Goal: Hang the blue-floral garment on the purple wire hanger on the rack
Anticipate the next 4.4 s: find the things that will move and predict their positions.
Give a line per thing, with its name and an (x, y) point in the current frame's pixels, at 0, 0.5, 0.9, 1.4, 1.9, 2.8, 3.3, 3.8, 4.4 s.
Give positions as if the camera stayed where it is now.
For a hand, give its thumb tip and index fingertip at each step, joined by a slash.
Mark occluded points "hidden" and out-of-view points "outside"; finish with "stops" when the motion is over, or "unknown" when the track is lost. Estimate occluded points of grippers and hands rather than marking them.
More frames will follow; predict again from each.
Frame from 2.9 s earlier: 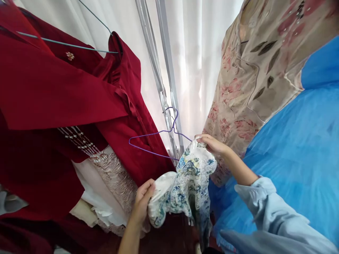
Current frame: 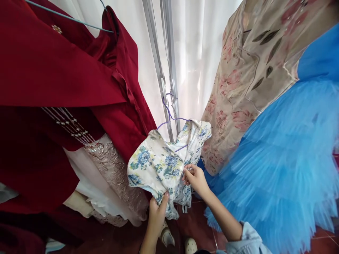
blue-floral white garment: (167, 166) (171, 159) (170, 161) (164, 154) (163, 156) (189, 187) (205, 227) (208, 194) (156, 166)
left hand: (169, 192)/(166, 187) (174, 186)/(174, 181) (176, 186)/(177, 185) (173, 172)/(174, 171) (163, 127)/(166, 128) (185, 181)/(189, 185) (195, 227)/(202, 228) (171, 201)/(173, 199) (122, 165)/(125, 162)
right hand: (183, 168)/(184, 170) (175, 183)/(179, 186) (174, 158)/(176, 164) (168, 130)/(168, 136) (169, 136)/(171, 141) (183, 172)/(180, 183) (200, 188)/(203, 210) (224, 158)/(224, 159) (187, 129)/(188, 130)

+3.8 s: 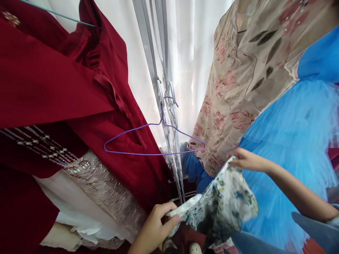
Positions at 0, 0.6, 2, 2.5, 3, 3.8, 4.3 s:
blue-floral white garment: (220, 205) (159, 182) (148, 218) (165, 182) (162, 172) (166, 164) (168, 164)
purple wire hanger: (158, 138) (158, 138) hidden hidden (169, 140) stops
left hand: (180, 219)/(181, 215) (116, 186)/(120, 181) unknown
right hand: (230, 162)/(230, 163) (189, 134)/(190, 135) (175, 185)/(172, 173) (197, 212)/(191, 216) (184, 192)/(183, 188) (176, 189)/(178, 196) (176, 147)/(175, 155)

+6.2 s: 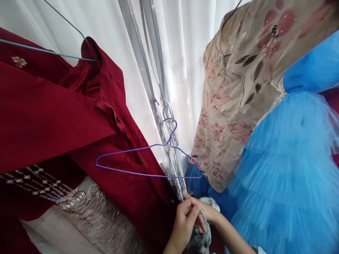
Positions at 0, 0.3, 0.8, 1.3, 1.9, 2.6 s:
blue-floral white garment: (200, 229) (196, 241) (200, 240) (223, 246) (212, 204) (173, 192)
left hand: (194, 201)/(197, 210) (190, 199)/(193, 206) outside (207, 229)/(209, 223) (196, 224)/(194, 216) (120, 185)/(127, 176)

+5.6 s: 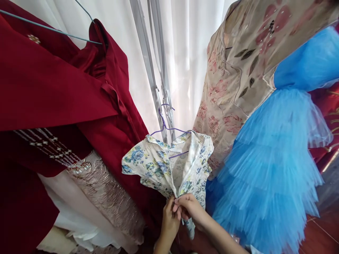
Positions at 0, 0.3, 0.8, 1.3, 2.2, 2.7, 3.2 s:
blue-floral white garment: (171, 169) (169, 166) (161, 166) (164, 172) (172, 178) (191, 225) (198, 193)
right hand: (175, 198)/(172, 211) (171, 164)/(169, 173) (163, 145)/(159, 153) (165, 151)/(166, 160) (173, 184)/(171, 194) (188, 215)/(189, 217) (203, 147)/(204, 148)

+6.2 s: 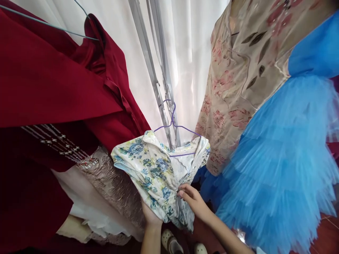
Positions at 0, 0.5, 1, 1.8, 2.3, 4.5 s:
blue-floral white garment: (162, 173) (160, 171) (163, 170) (176, 170) (179, 163) (182, 187)
right hand: (180, 192)/(178, 190) (191, 148)/(194, 155) (179, 176)/(180, 183) (189, 193)/(192, 200) (190, 178)/(193, 187) (169, 171)/(165, 169)

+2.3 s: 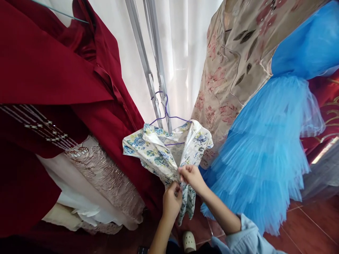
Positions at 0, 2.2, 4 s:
blue-floral white garment: (169, 155) (170, 176) (202, 192)
left hand: (179, 189)/(181, 191) (141, 164)/(145, 165) (198, 226)/(204, 208)
right hand: (178, 168)/(181, 177) (159, 161)/(155, 160) (205, 186)/(200, 186)

